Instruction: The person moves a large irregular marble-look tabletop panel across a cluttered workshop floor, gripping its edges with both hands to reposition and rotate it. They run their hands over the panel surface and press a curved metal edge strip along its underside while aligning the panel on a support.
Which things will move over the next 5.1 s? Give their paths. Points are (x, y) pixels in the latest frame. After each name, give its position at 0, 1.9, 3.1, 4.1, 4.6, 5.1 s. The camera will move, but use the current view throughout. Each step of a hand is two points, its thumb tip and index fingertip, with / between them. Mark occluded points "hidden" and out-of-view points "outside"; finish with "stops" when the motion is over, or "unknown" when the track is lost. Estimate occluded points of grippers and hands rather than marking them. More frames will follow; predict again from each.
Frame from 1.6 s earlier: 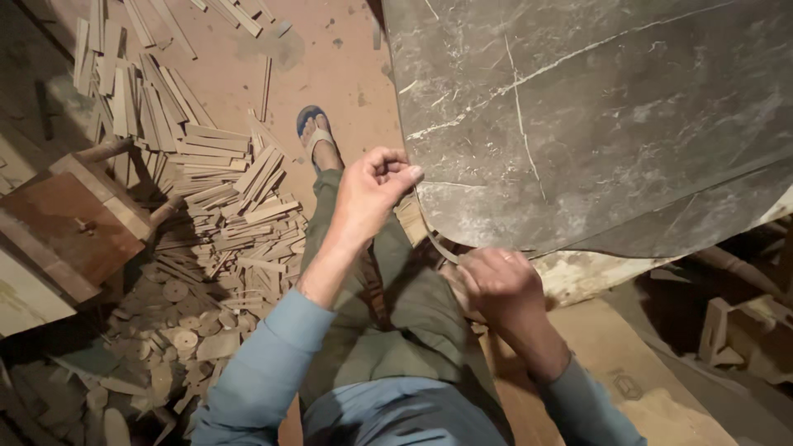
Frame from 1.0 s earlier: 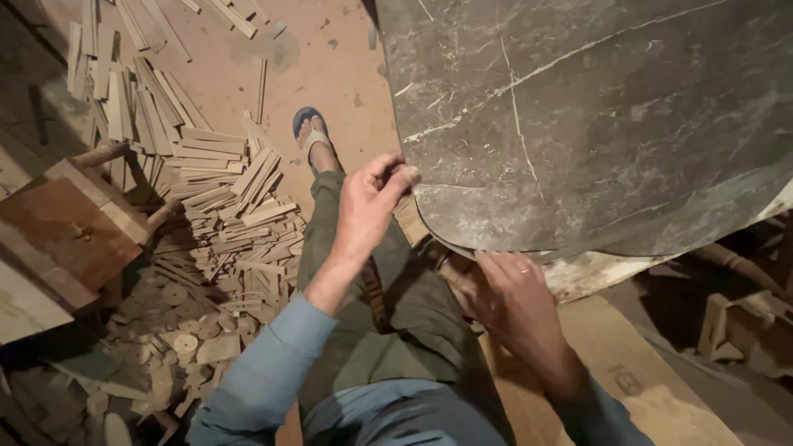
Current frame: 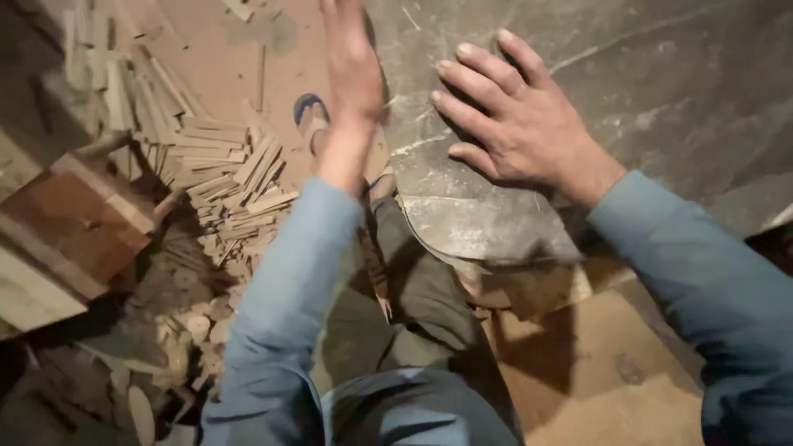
grey marble-look tabletop panel: (595, 105) (639, 32) outside outside outside outside
curved flexible edge strip: (477, 265) hidden (709, 163) (616, 222) (541, 256) (550, 267)
right hand: (451, 152)/(440, 99) (453, 146)/(449, 90) (566, 287)/(573, 281) (514, 272)/(528, 265) (431, 290)/(449, 282) (393, 214)/(400, 195)

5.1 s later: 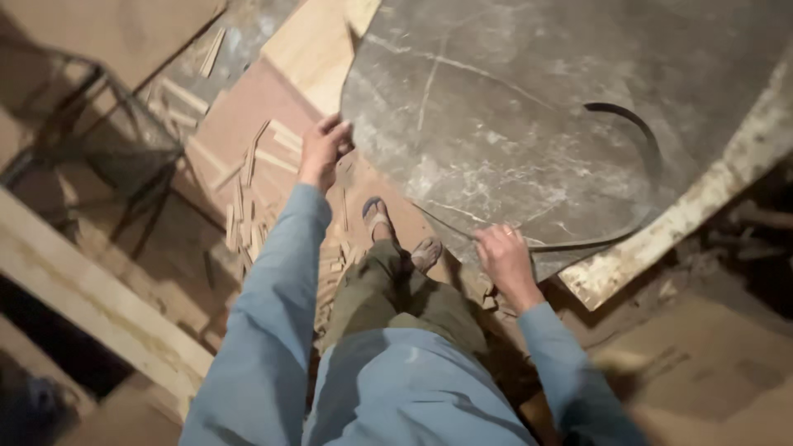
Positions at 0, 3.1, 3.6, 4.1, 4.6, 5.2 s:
grey marble-look tabletop panel: (545, 99) (526, 114) stops
curved flexible edge strip: (589, 244) hidden (507, 260) (489, 262) (497, 268) (488, 235)
right hand: (477, 246)/(478, 232) (429, 128)/(428, 100) (424, 133)/(424, 101) (423, 134)/(424, 101) (428, 131)/(428, 101) (433, 136)/(429, 107)

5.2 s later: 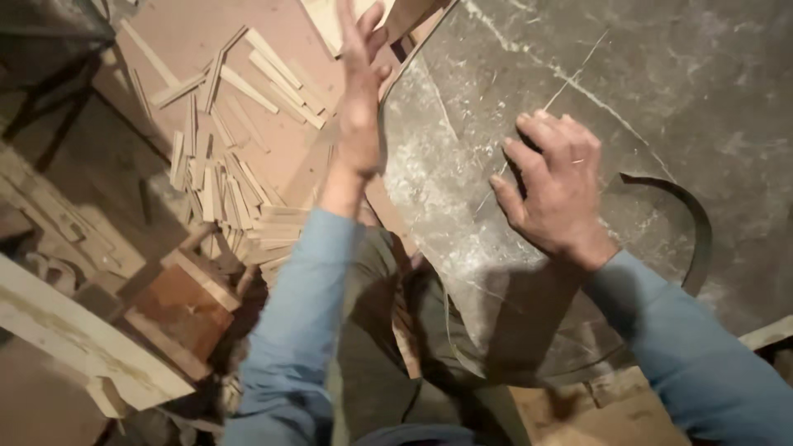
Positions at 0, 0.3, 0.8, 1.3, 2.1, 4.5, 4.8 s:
curved flexible edge strip: (545, 379) (556, 377) (567, 377) (586, 376) (614, 390) (602, 409) (607, 418)
left hand: (354, 66)/(348, 17) outside (419, 23)/(426, 14) (361, 104)/(349, 66) (414, 214)/(381, 177) (356, 194)/(371, 174) (380, 241)/(398, 206)
right hand: (495, 181)/(509, 144) (493, 182)/(504, 147) (493, 184)/(507, 147) (482, 180)/(511, 140) (500, 152)/(515, 121) (528, 343)/(524, 317) (528, 341)/(522, 316)

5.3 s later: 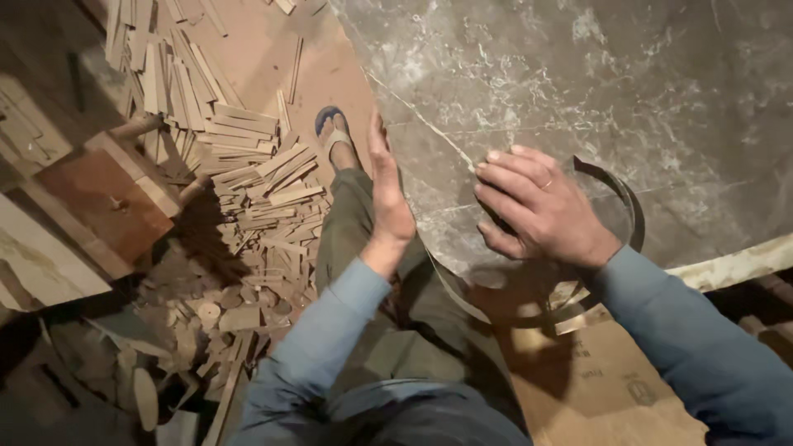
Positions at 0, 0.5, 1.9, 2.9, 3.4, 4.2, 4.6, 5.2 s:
curved flexible edge strip: (564, 313) (545, 321) (549, 324) (560, 326) (571, 327) (565, 322) (568, 321) (573, 322)
left hand: (372, 150)/(378, 109) outside (414, 232)/(406, 215) (353, 72)/(311, 31) (354, 108)/(320, 60) (372, 207)/(398, 176) (385, 213)/(411, 190) (309, 52)/(294, 18)
right hand: (485, 221)/(477, 188) (484, 222)/(479, 191) (491, 202)/(491, 188) (489, 208)/(489, 188) stops

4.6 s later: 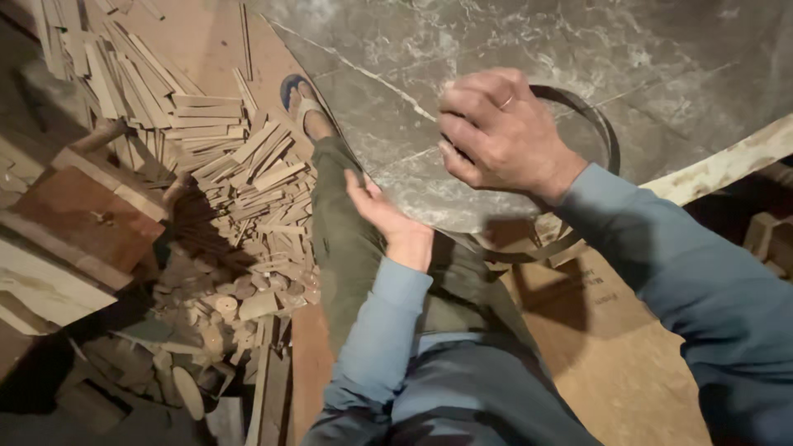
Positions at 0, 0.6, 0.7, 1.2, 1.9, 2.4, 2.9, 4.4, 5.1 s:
grey marble-look tabletop panel: (520, 62) (520, 62) (520, 62) (520, 62) (520, 62) outside outside outside outside
curved flexible edge strip: (558, 247) (558, 247) (557, 248) (545, 255) (539, 256) (557, 197) (467, 203) (499, 189) (522, 168)
left hand: (351, 172)/(376, 142) (210, 0)/outside outside (342, 149)/(335, 141) (381, 204)/(375, 208) (391, 190)/(386, 186) (316, 146)/(310, 152) (320, 134)/(324, 143) (257, 45)/(273, 66)
right hand: (449, 141)/(443, 118) (449, 143)/(445, 124) (451, 141)/(446, 123) (449, 136)/(449, 119) (443, 138)/(444, 118) (439, 179)/(447, 162) (482, 278)/(495, 277) (592, 186)/(585, 183) (598, 165)/(587, 165)

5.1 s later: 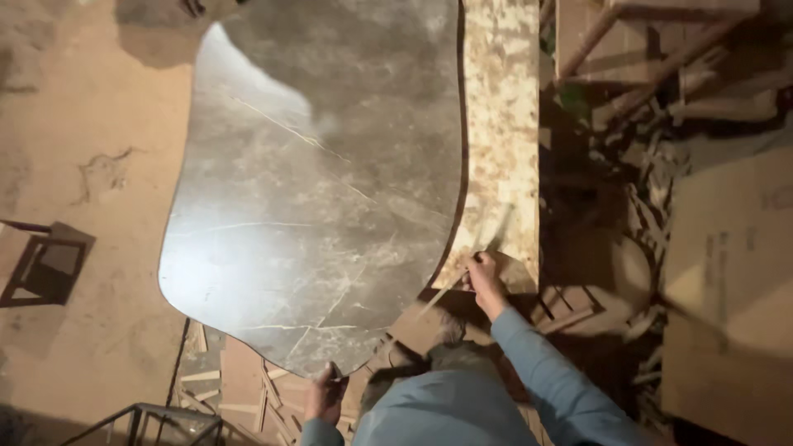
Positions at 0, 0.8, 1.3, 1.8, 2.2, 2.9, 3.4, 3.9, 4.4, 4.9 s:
grey marble-look tabletop panel: (322, 173) (321, 188) (321, 178) (342, 168) (346, 161) (312, 177) (296, 217) (309, 252) stops
curved flexible edge strip: (452, 282) (443, 272) (445, 272) (445, 267) (453, 271) (448, 286) (435, 312) (396, 358) (382, 368) (394, 364)
left hand: (327, 352)/(337, 354) (328, 356)/(336, 360) (325, 349)/(334, 356) (320, 349)/(328, 358) (324, 354)/(283, 362) (350, 315)/(346, 286) (342, 313)/(362, 287) (336, 326)/(355, 295) (337, 326)/(354, 294) (337, 334)/(353, 298)
right hand: (462, 252)/(462, 256) (454, 224)/(453, 234) (454, 225)/(452, 234) (453, 223)/(453, 231) (458, 222)/(458, 233) (487, 257)/(484, 260) (369, 386)/(363, 377) (306, 387)/(309, 391) (303, 378)/(310, 376) (314, 372)/(341, 370)

